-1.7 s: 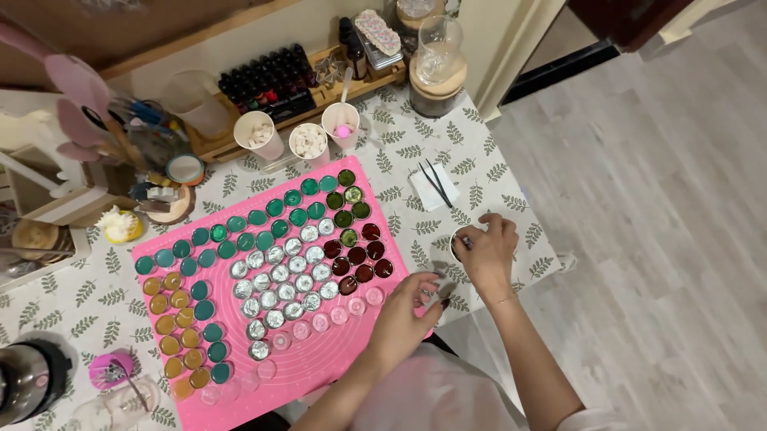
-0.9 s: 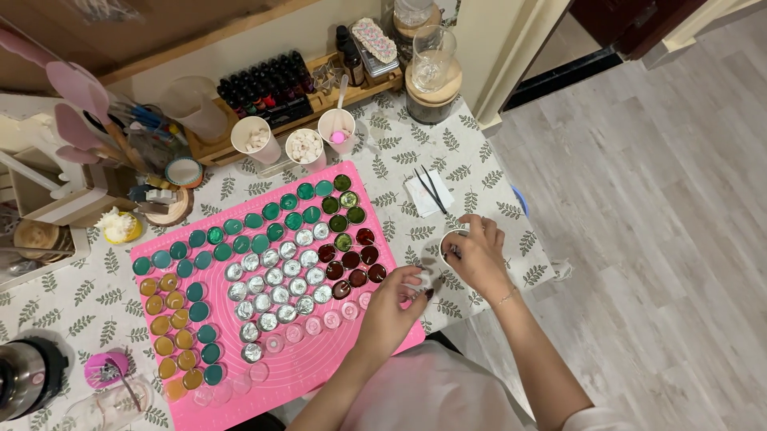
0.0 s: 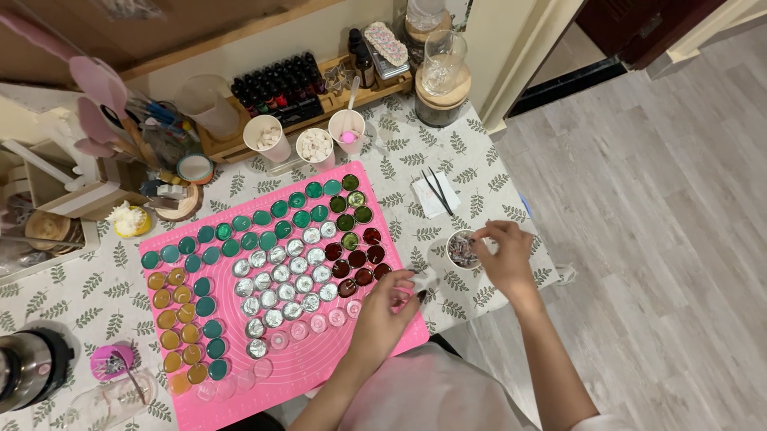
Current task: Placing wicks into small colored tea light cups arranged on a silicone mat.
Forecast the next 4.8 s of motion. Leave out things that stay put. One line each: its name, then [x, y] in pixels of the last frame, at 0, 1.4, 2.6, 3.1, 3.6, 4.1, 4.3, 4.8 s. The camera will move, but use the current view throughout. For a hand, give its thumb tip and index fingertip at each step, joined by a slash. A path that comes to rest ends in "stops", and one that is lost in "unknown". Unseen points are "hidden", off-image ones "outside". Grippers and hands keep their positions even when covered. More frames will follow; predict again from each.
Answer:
small wick with metal tab: [470, 242] [225, 373] [218, 240] [218, 230] [218, 228] hidden hidden hidden
left hand: [417, 301]/[413, 276] [224, 379]/[241, 370] [171, 383]/[176, 352] [164, 398]/[168, 365] [166, 395]/[166, 357] [174, 389]/[175, 355] [184, 387]/[185, 355] [190, 359]/[205, 352]
right hand: [475, 246]/[474, 240] [223, 378]/[211, 374] [222, 242]/[219, 235] [225, 229]/[219, 224] [227, 230]/[220, 224] [235, 236]/[232, 227] [275, 267]/[269, 257] [362, 278]/[362, 268]

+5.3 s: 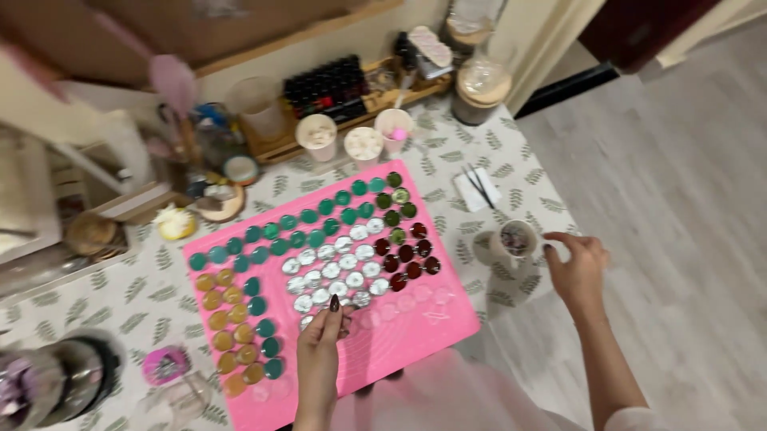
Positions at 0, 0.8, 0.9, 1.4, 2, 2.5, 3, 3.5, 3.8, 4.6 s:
white paper cup of wicks: [515, 241] [515, 241] [515, 241] [515, 241] [489, 269] [464, 288] [430, 295] [412, 294] [377, 287] [345, 302]
small wick with metal tab: hidden hidden hidden hidden hidden hidden hidden hidden [393, 281] [365, 212]
left hand: [335, 312]/[351, 313] [447, 287]/[448, 280] [448, 289]/[448, 280] [479, 288]/[470, 273] [514, 290]/[500, 245] [475, 312]/[460, 266] [429, 319]/[413, 273] [411, 320]/[390, 276] [388, 305]/[351, 275] [353, 315]/[313, 291]
right hand: [547, 249]/[548, 237] [526, 242]/[524, 230] [528, 242]/[527, 229] [527, 240]/[530, 231] [509, 261]/[509, 251] [474, 285]/[472, 273] [433, 280]/[433, 276] [416, 276]/[410, 278] [398, 278]/[399, 276] [371, 214]/[368, 209]

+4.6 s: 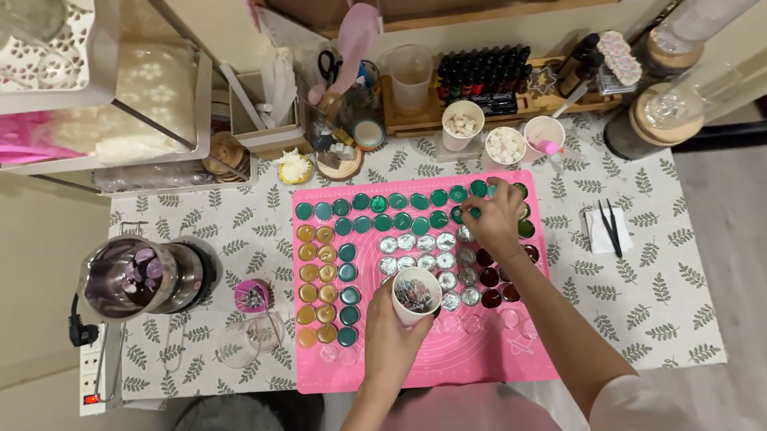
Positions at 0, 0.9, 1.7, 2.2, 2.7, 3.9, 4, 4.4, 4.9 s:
white paper cup of wicks: [416, 295] [433, 291] [442, 300] [443, 300] [450, 296] [458, 298] [463, 302] [467, 305] [477, 309]
left hand: [431, 314]/[399, 277] [451, 312]/[420, 270] [460, 328]/[443, 280] [461, 328]/[439, 280] [471, 325]/[440, 278] [482, 329]/[451, 278] [486, 334]/[457, 282] [489, 338]/[462, 284] [501, 344]/[477, 289]
right hand: [466, 216]/[464, 210] [477, 274]/[471, 254] [453, 311]/[453, 300] [459, 310]/[451, 295] [491, 303]/[478, 289] [491, 310]/[483, 295] [487, 306]/[481, 292] [502, 289]/[497, 278] [512, 317]/[511, 305]

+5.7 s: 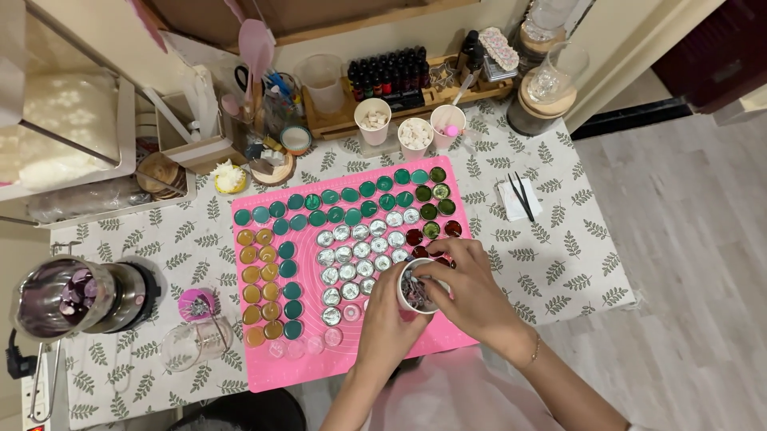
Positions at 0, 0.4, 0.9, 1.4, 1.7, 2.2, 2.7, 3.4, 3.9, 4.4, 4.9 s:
white paper cup of wicks: [418, 287] [418, 285] [415, 283] [407, 285] [408, 286] [412, 286] [412, 282] [395, 284] [354, 296] [343, 291] [343, 290]
small wick with metal tab: hidden hidden hidden hidden hidden hidden hidden [415, 212] [385, 180] [382, 182] [378, 182]
left hand: [433, 310]/[407, 262] [432, 308]/[403, 261] [431, 305]/[401, 259] [429, 311]/[402, 263] [427, 312]/[401, 263] [428, 309]/[401, 261] [425, 305]/[398, 258] [409, 303]/[376, 260] [367, 316]/[333, 276] [356, 310]/[325, 271] [358, 310]/[325, 269]
right hand: [426, 286]/[419, 272] [427, 284]/[423, 271] [430, 282]/[417, 268] [405, 286]/[406, 269] [404, 289]/[404, 274] [409, 289]/[407, 273] [410, 286]/[413, 276] [421, 214]/[414, 211] [388, 183]/[386, 179] [389, 182]/[385, 179] [386, 187]/[379, 179]

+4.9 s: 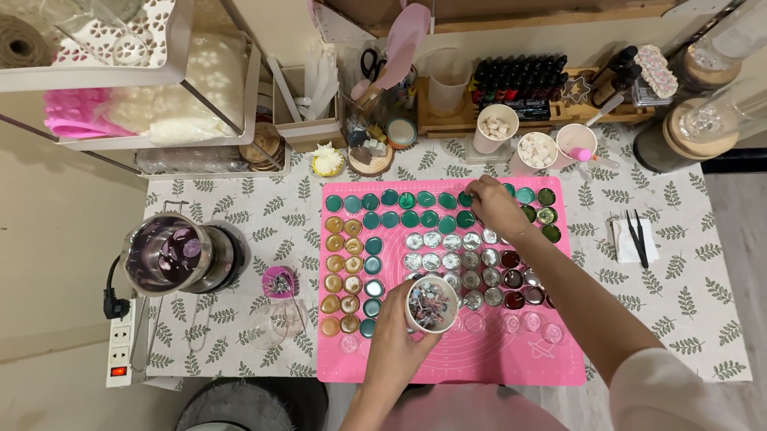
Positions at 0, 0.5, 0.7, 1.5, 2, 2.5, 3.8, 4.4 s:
white paper cup of wicks: [430, 305] [451, 298] [468, 301] [498, 306] [498, 301] [478, 301] [444, 291] [448, 289]
small wick with metal tab: hidden hidden hidden [516, 290] [532, 275] [529, 230] [506, 187] hidden
left hand: [442, 329]/[416, 280] [460, 319]/[433, 272] [477, 318]/[454, 272] [508, 325]/[484, 275] [512, 325]/[483, 274] [494, 322]/[463, 274] [461, 311]/[432, 267] [465, 309]/[434, 266]
right hand: [475, 201]/[469, 191] [506, 252]/[501, 231] [506, 305]/[493, 287] [515, 303]/[508, 288] [544, 278]/[537, 274] [535, 228]/[529, 225] [510, 188]/[507, 179] [540, 201]/[538, 195]

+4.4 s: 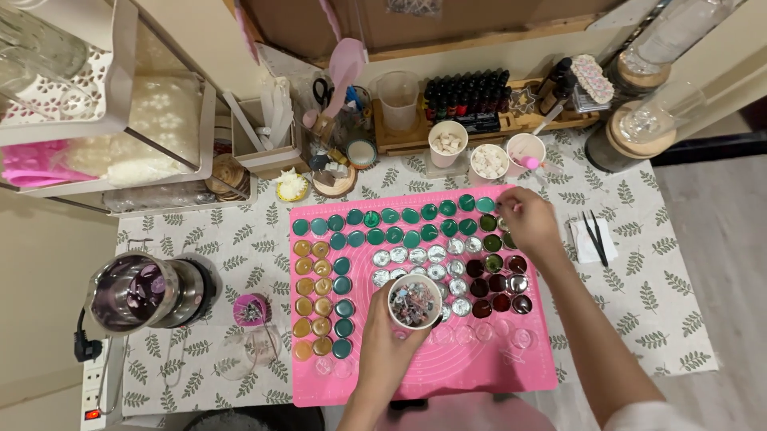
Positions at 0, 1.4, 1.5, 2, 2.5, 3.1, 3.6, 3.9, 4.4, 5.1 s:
white paper cup of wicks: [415, 303] [467, 324] [461, 319] [410, 307] [405, 313] [408, 311] [442, 306] [445, 306] [451, 309] [453, 310]
left hand: [433, 321]/[400, 282] [477, 344]/[450, 298] [474, 340]/[442, 294] [432, 325]/[396, 289] [425, 330]/[389, 294] [430, 326]/[396, 289] [458, 324]/[425, 281] [457, 324]/[429, 283] [462, 329]/[437, 284] [465, 335]/[440, 286]
right hand: [502, 207]/[500, 201] [489, 342]/[494, 333] [498, 331]/[498, 323] [535, 224]/[534, 218] [515, 205]/[515, 198] [541, 194]/[534, 191] [478, 313]/[469, 295] [466, 313]/[465, 297] [458, 311]/[461, 292] [464, 326]/[469, 316]

